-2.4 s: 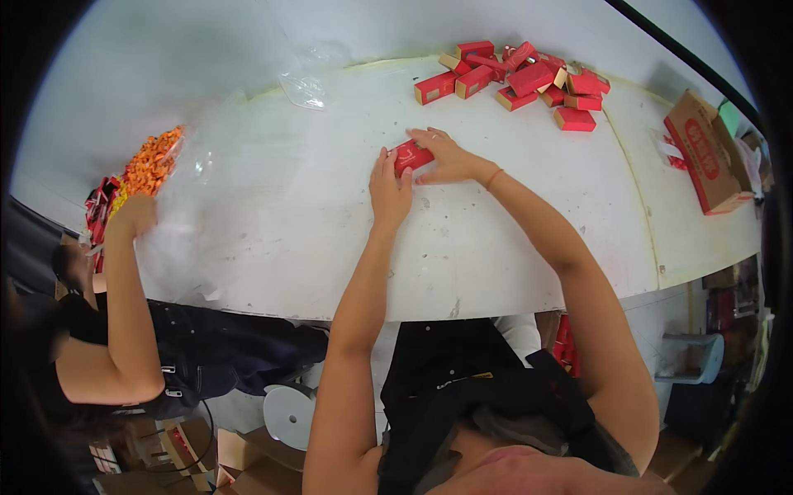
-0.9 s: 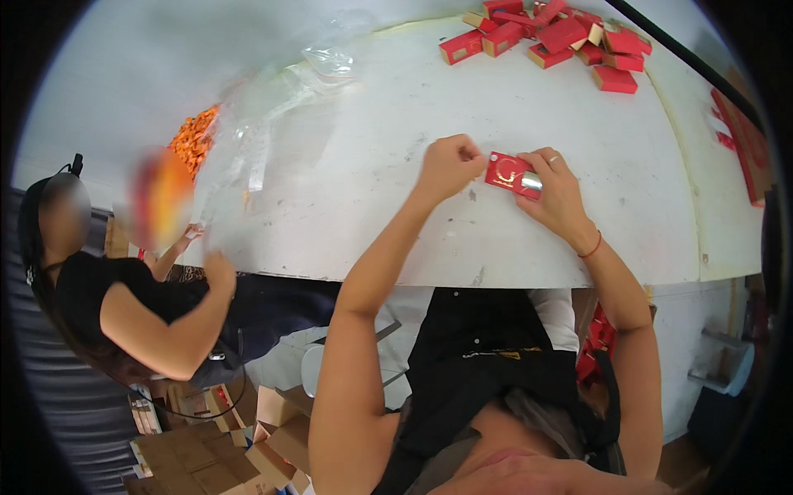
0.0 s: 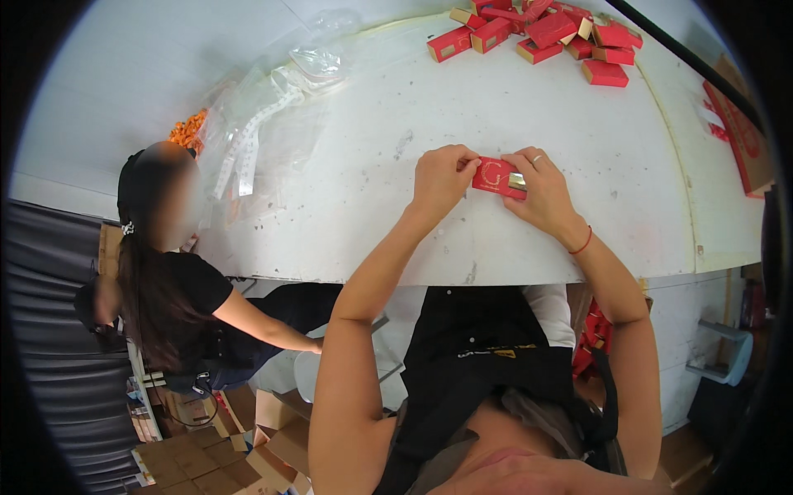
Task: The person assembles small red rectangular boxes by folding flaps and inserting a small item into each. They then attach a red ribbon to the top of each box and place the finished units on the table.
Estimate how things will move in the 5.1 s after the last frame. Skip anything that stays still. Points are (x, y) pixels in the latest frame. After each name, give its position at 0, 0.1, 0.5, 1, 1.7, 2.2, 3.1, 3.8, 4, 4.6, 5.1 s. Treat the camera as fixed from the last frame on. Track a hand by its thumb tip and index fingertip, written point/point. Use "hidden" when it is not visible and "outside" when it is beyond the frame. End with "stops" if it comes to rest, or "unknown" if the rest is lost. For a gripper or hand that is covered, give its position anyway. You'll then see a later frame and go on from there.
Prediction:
small red box with window: (501, 178) (502, 177) (501, 177) (506, 173) (508, 173) (503, 174) (503, 175) (517, 196) stops
clear plastic bag of red bows: (714, 120) (714, 120) (714, 120) (714, 120) (714, 120) (714, 120) (714, 120) (714, 120) (714, 120) (702, 113) (634, 123)
left hand: (475, 162)/(473, 160) (477, 162)/(475, 160) (479, 161)/(478, 159) (484, 160)/(479, 161) (484, 155)/(478, 156) (476, 160)/(474, 158) (474, 161)/(471, 161) (480, 226)/(463, 154) (490, 231)/(465, 158) (484, 212)/(457, 167) (487, 188)/(480, 159)
right hand: (512, 192)/(507, 159) (513, 191)/(508, 159) (513, 192)/(510, 159) (515, 187)/(512, 155) (515, 186)/(513, 154) (512, 188)/(509, 157) (509, 190)/(508, 157) (620, 131)/(629, 113) (697, 134)/(715, 135) (697, 113)/(708, 113) (647, 127)/(653, 117)

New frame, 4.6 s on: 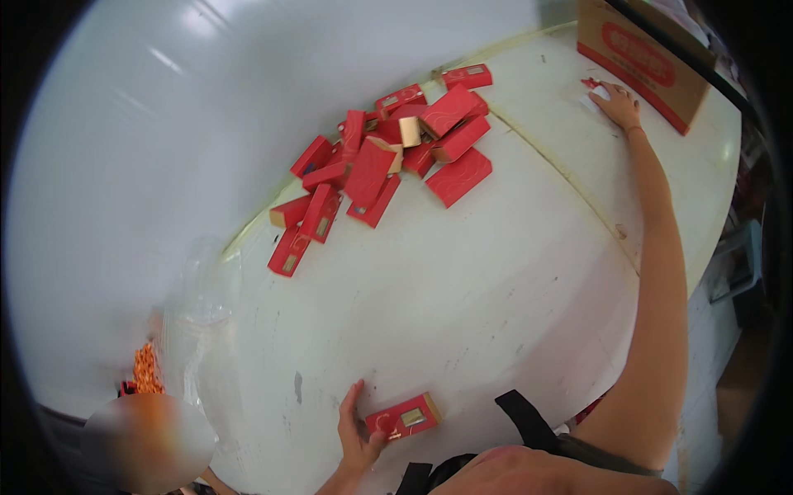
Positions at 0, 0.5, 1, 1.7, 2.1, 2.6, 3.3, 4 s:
clear plastic bag of red bows: (597, 92) (527, 194) (451, 291) (458, 287) (483, 291) (491, 293) stops
red ribbon bow: hidden hidden hidden hidden (382, 359) (363, 406) (376, 405) (382, 392)
left hand: (388, 432)/(353, 387) (387, 399)/(369, 372) (373, 381)/(371, 366) (455, 334)/(449, 323) (401, 373)/(385, 369) (388, 405)/(364, 397) (371, 402)/(371, 401) (379, 391)/(376, 396)
right hand: (591, 96)/(601, 82) (545, 182)/(547, 159) (477, 259)/(474, 236) (478, 259)/(473, 243) (488, 262)/(489, 239) (376, 407)/(376, 398) (377, 403)/(381, 402) (389, 388)/(391, 383)

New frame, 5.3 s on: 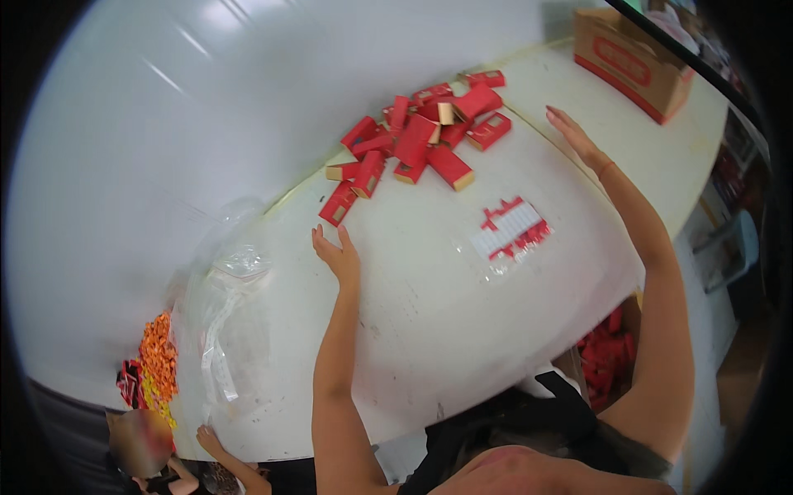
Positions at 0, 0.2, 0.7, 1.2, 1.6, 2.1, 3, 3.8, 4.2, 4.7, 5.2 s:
small red box with window: (338, 203) (338, 203) (343, 197) (368, 299) (448, 351) (455, 358) (455, 356) (451, 354) (460, 355) stops
small red box with window: (415, 140) (415, 140) (411, 152) (403, 204) stops
small red box with window: (368, 173) (368, 173) (369, 179) (387, 225) stops
pile of red and gold boxes: (429, 127) (429, 127) (419, 139) (406, 164) (430, 193) stops
left hand: (341, 228)/(320, 224) (319, 213)/(307, 214) (347, 205)/(336, 199) (344, 291)/(348, 294) (443, 366)/(436, 368) (426, 352)/(425, 344) (420, 356)/(421, 351) (424, 348)/(420, 346) (399, 436)/(403, 441) (452, 301)/(458, 289) (497, 261)/(499, 247)
right hand: (549, 117)/(549, 109) (522, 69)/(528, 70) (455, 83)/(451, 94) (471, 192)/(464, 174) (452, 359)/(430, 319) (449, 365)/(441, 342) (449, 367)/(440, 344) (462, 365)/(447, 340) (487, 306)/(477, 284) (516, 220)/(517, 197) (512, 232)/(514, 207)

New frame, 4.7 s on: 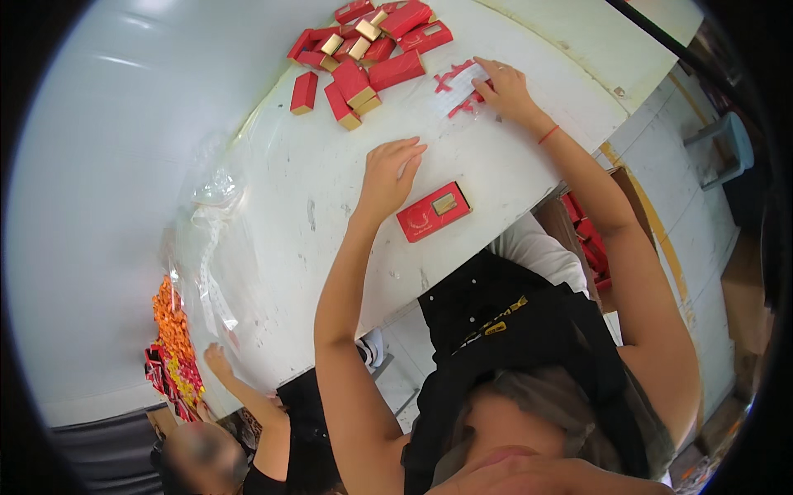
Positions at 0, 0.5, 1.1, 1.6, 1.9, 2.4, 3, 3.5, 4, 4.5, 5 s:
small red box with window: (434, 212) (434, 212) (434, 212) (434, 212) (434, 212) (434, 212) (433, 217) (631, 216) hidden hidden hidden
small red box with window: (353, 82) (353, 82) (353, 82) (353, 82) (353, 82) (353, 82) (353, 82) (349, 80) (439, 215) (440, 227) (440, 231)
red ribbon bow: hidden hidden (384, 170) (385, 214) (398, 221) (401, 222) (406, 215) (611, 208) hidden hidden hidden
left hand: (416, 161)/(420, 149) (461, 121)/(460, 108) (376, 160)/(376, 165) (376, 218)/(375, 219) (389, 218)/(383, 215) (393, 216)/(386, 214) (399, 215)/(400, 218) (382, 88)/(345, 81) (393, 210)/(413, 213) (406, 237)/(405, 233) (403, 235)/(402, 234)
right hand: (474, 83)/(473, 62) (472, 94)/(470, 70) (441, 122)/(430, 111) (400, 221)/(398, 213) (403, 210)/(401, 195) (409, 210)/(407, 188) (443, 229)/(426, 194) (627, 237)/(629, 181) (482, 218)/(464, 169) (447, 232)/(439, 193) (447, 247)/(435, 212)

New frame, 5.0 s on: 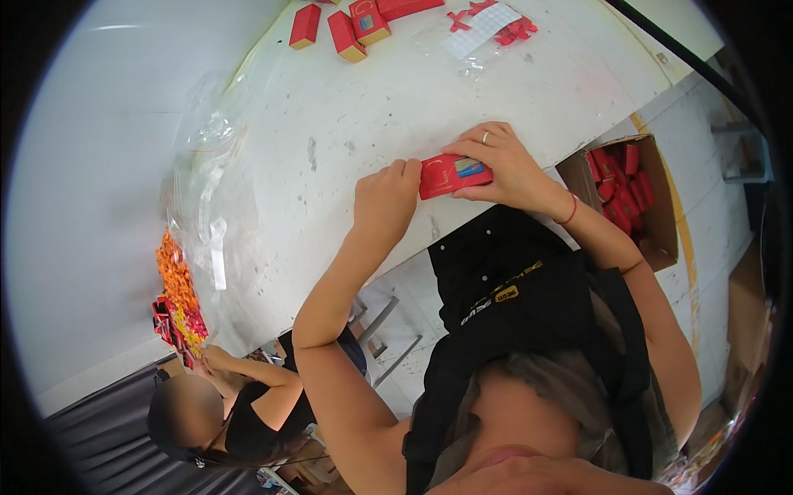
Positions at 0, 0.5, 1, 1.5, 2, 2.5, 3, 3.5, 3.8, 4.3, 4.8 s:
clear plastic bag of red bows: (486, 28) (486, 28) (486, 28) (486, 28) (486, 28) (486, 28) (486, 28) (480, 32) (479, 30) (473, 38) (497, 22)
bunch of red ribbon bows: hidden hidden hidden hidden hidden hidden hidden hidden hidden (450, 21) (410, 118)
left hand: (413, 177)/(412, 175) (414, 175)/(411, 174) (413, 167)/(410, 165) (412, 165)/(411, 164) (414, 170)/(410, 171) (396, 174)/(395, 176) (384, 167)/(388, 163) (451, 53)/(458, 30) (465, 28)/(472, 7) (437, 30)/(437, 22) (384, 130)/(381, 116)

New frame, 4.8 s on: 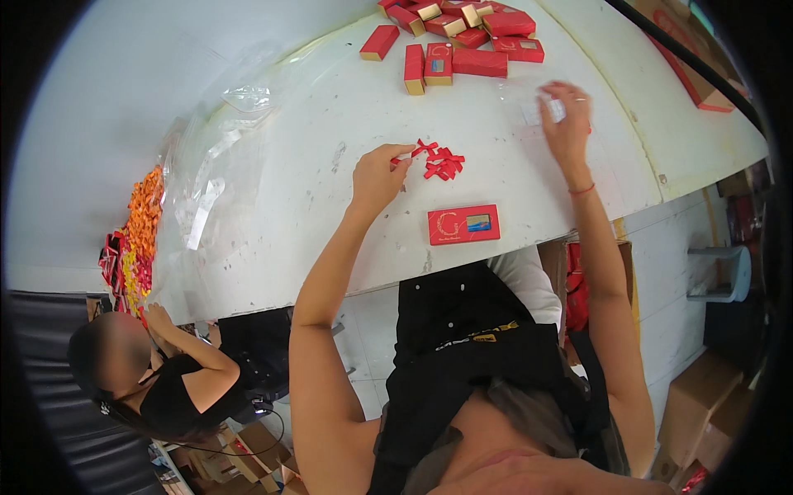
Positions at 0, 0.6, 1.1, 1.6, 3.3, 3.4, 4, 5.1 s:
small red box with window: (414, 68) (414, 68) (414, 68) (414, 68) (457, 227) (458, 227) (459, 237) (456, 226)
red ribbon bow: hidden (445, 156) (436, 206) (435, 218) hidden hidden hidden hidden
left hand: (412, 162)/(414, 149) (442, 161)/(441, 152) (431, 204)/(426, 210) (432, 215)/(427, 222) (421, 225)/(416, 217) (425, 223)/(420, 214) (432, 231)/(428, 225) (379, 262)/(378, 256)
right hand: (537, 104)/(539, 95) (455, 153)/(453, 151) (445, 204)/(449, 200) (445, 214)/(452, 208) (456, 241)/(449, 200) (455, 243)/(448, 203) (462, 252)/(447, 220) (464, 212)/(463, 195)

